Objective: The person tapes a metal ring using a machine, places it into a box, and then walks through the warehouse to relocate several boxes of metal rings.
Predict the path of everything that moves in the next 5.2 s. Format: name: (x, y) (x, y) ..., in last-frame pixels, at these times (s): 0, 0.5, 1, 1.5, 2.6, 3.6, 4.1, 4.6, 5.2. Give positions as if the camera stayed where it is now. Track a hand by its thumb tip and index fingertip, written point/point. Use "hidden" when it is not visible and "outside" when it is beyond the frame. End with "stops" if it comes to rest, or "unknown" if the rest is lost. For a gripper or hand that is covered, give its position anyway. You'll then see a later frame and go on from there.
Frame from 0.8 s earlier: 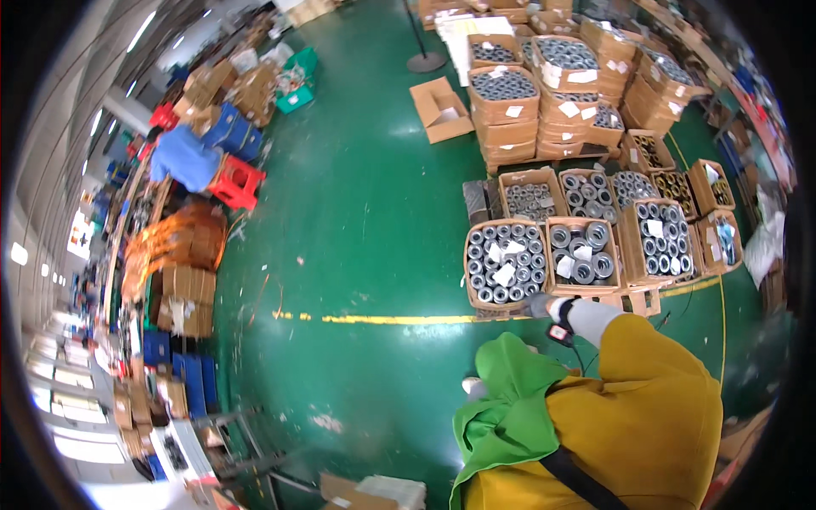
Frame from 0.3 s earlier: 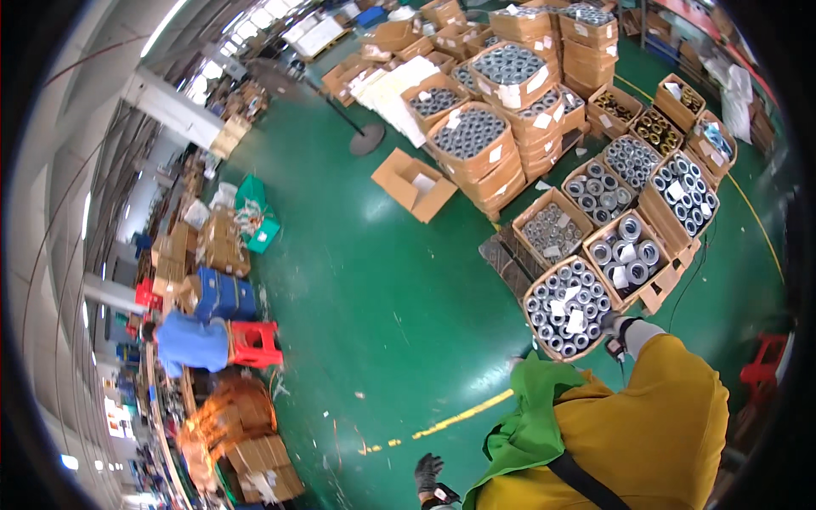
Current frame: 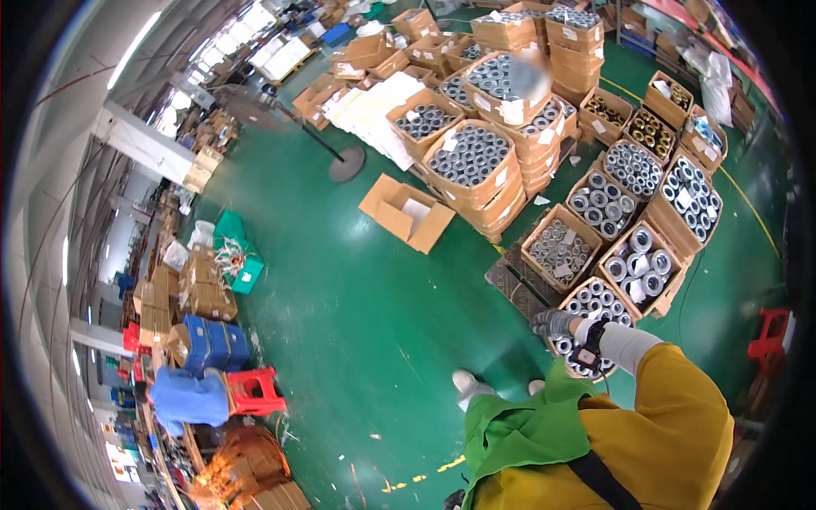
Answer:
left hand: (461, 480)/(461, 479) (337, 362)/(336, 361) (342, 281)/(339, 279) (350, 245)/(353, 246) (409, 127)/(407, 122) (403, 120)/(403, 125) (402, 120)/(403, 124) (402, 120)/(403, 125) (398, 134)/(398, 128)
right hand: (538, 334)/(535, 331) (573, 356)/(571, 354) (548, 294)/(545, 296) (526, 251)/(525, 252) (460, 186)/(476, 177) stops

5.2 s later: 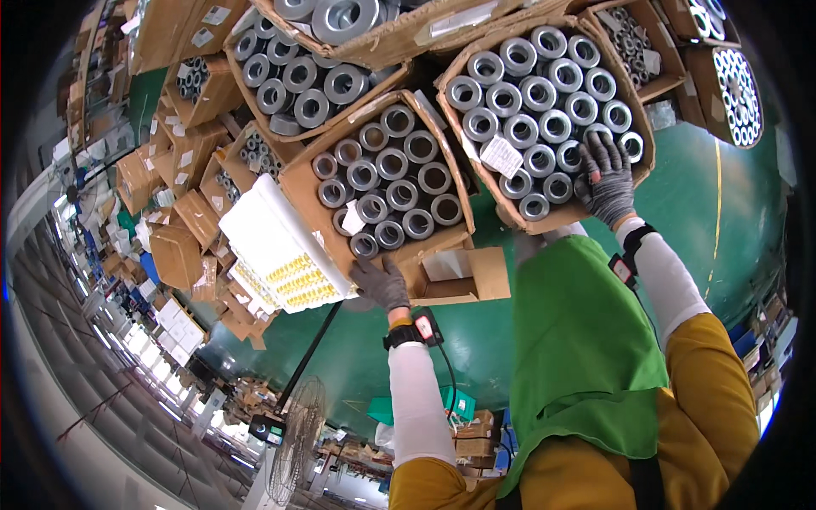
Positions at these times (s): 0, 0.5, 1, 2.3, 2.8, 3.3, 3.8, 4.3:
cardboard box of metal rings: (380, 178) (380, 178) (380, 178) (392, 181) (387, 183) (395, 210) (398, 231) hidden
left hand: (379, 259)/(361, 256) (380, 251)/(359, 248) (384, 253)/(368, 247) (305, 183)/(288, 171) (297, 172)/(296, 163) (310, 220)/(310, 201) (318, 220)/(321, 204) unknown
right hand: (584, 181)/(584, 141) (580, 183)/(578, 144) (580, 180)/(579, 142) (589, 294)/(599, 281) (459, 218)/(481, 205) (479, 231)/(486, 222) (481, 271)/(488, 266) (505, 246)/(503, 237)

